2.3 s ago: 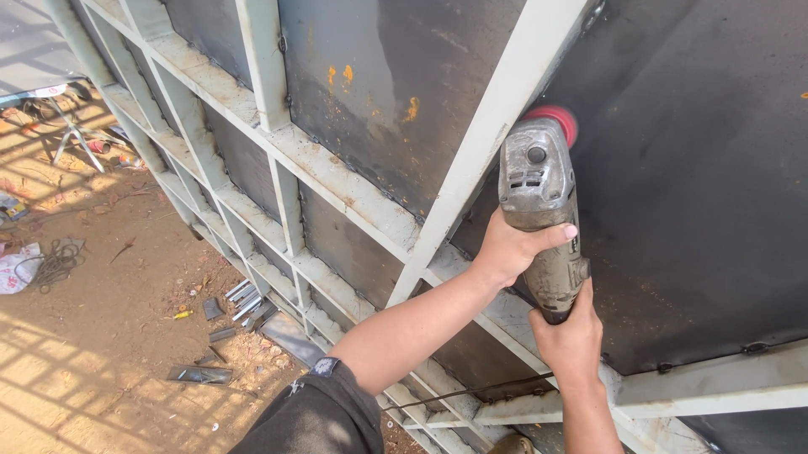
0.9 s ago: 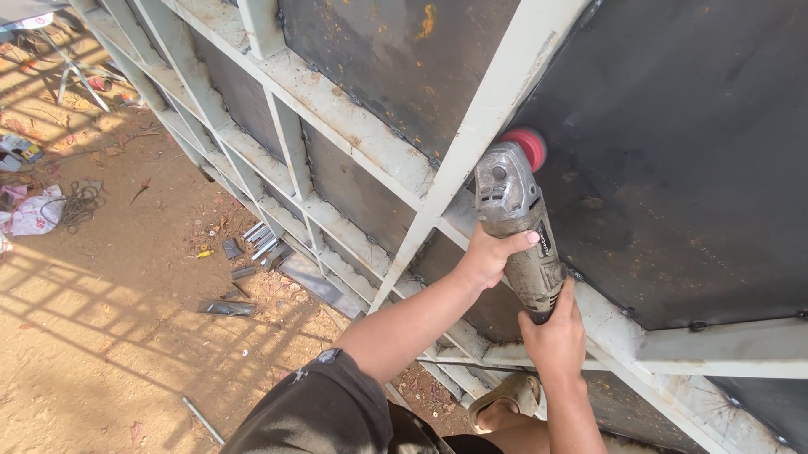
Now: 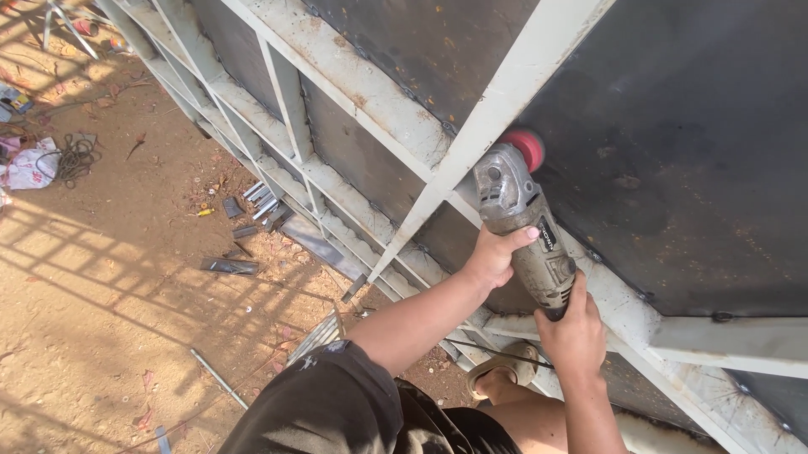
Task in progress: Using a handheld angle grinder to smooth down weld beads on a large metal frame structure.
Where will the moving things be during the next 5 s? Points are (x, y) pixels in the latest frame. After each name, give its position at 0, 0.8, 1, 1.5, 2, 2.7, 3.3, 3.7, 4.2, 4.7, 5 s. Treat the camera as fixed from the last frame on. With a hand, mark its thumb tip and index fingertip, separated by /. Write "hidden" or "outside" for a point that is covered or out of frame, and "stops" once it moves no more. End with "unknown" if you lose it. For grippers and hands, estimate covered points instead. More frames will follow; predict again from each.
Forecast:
angle grinder with red wire cup brush: (524, 223) (527, 224) (521, 221) (486, 283) (491, 331) (592, 355) (597, 353) (605, 355) (614, 359) (699, 366) (724, 373)
left hand: (535, 229)/(530, 203) (537, 225)/(532, 203) (536, 222)/(519, 200) (503, 305)/(504, 277) (477, 338)/(523, 322) (628, 345)/(623, 343) (629, 341)/(626, 342) (628, 339)/(626, 343) (640, 341)/(635, 344) (728, 355)/(728, 356) (768, 359)/(769, 361)
right hand: (537, 312)/(582, 272) (553, 319)/(594, 268) (539, 321)/(576, 275) (453, 386)/(503, 350) (434, 430)/(452, 388) (487, 397)/(502, 402) (492, 404)/(511, 410) (506, 412)/(523, 418) (514, 419)/(533, 428) (555, 430)/(581, 441) (566, 432)/(594, 446)

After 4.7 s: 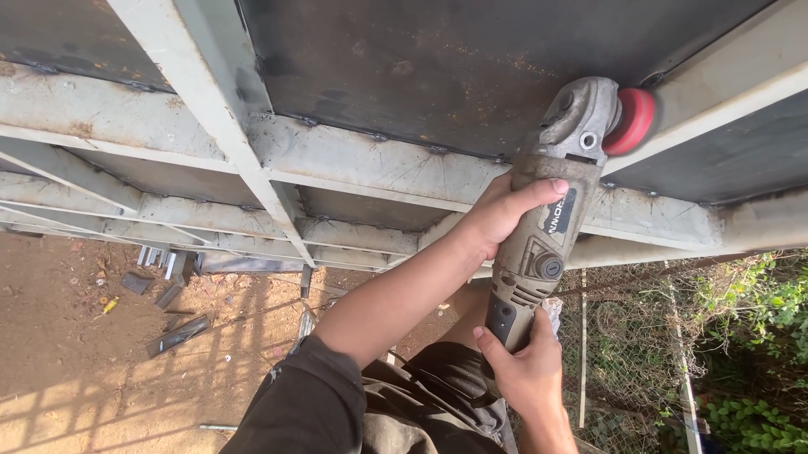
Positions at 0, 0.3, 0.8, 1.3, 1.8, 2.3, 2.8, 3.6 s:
angle grinder with red wire cup brush: (553, 208) (570, 204) (674, 142) outside (578, 178) (508, 219) (484, 235) (383, 277)
left hand: (562, 191)/(569, 186) (585, 181)/(594, 175) (726, 107)/(721, 95) outside (603, 168)/(609, 156) (517, 206)/(522, 204) (493, 215)/(494, 213) (368, 303)/(421, 263)
right hand: (479, 331)/(505, 323) (488, 326)/(516, 320) (529, 293)/(566, 285) (623, 233)/(675, 229) (483, 300)/(512, 286) (448, 319)/(471, 309) (432, 330)/(452, 323) (391, 396)/(398, 353)

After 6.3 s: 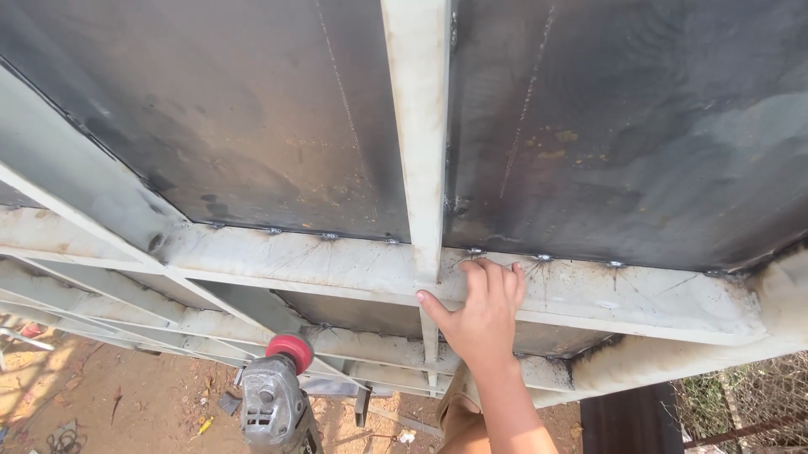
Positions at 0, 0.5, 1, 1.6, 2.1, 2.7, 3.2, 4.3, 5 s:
angle grinder with red wire cup brush: hidden (283, 409) (334, 421) (528, 360) (514, 323) (517, 314) (511, 324) (539, 271) (514, 309)
right hand: (422, 289)/(463, 267) (415, 245)/(442, 256) (413, 264)/(444, 263) outside/(449, 450) (453, 444)/(534, 393) (477, 435)/(563, 398) (476, 447)/(557, 409) (493, 418)/(595, 375) (467, 445)/(559, 395)

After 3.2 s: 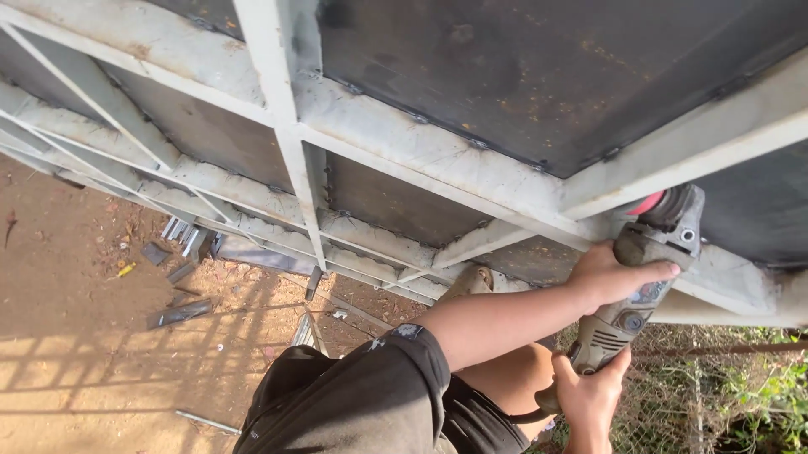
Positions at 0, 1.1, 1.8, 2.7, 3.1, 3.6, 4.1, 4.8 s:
angle grinder with red wire cup brush: (634, 277) (730, 253) (652, 269) (624, 270) (671, 251) (683, 257) stops
left hand: (677, 269)/(651, 264) outside/(755, 238) (709, 257)/(677, 249) (679, 257)/(640, 241) (728, 249)/(691, 237) (751, 254)/(702, 239) (748, 250)/(706, 243) (754, 253)/(710, 241)
right hand: (562, 358)/(628, 342) (609, 345)/(695, 330) (574, 358)/(641, 334) (556, 356)/(614, 333) (581, 350)/(645, 331) (589, 355)/(662, 333) (597, 364)/(675, 334) (594, 362)/(666, 334)

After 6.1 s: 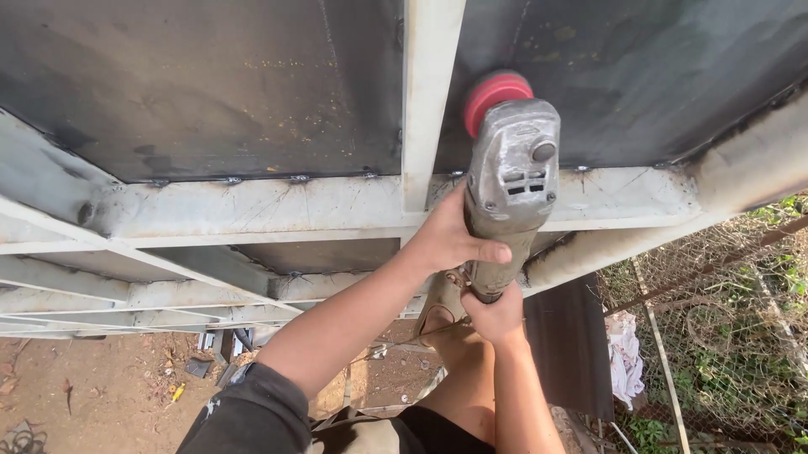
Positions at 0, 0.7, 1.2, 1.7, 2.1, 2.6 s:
angle grinder with red wire cup brush: (508, 189) (517, 175) (524, 171) (523, 178) (534, 169) (519, 202)
left hand: (508, 252)/(502, 187) (540, 226)/(517, 170) (540, 220)/(528, 161) (542, 226)/(539, 177) (557, 217)/(551, 168) (540, 240)/(528, 200)
right hand: (468, 293)/(474, 279) (523, 264)/(531, 252) (526, 264)/(533, 252) (536, 264)/(542, 252) (558, 260)/(563, 243) (539, 281)/(565, 256)

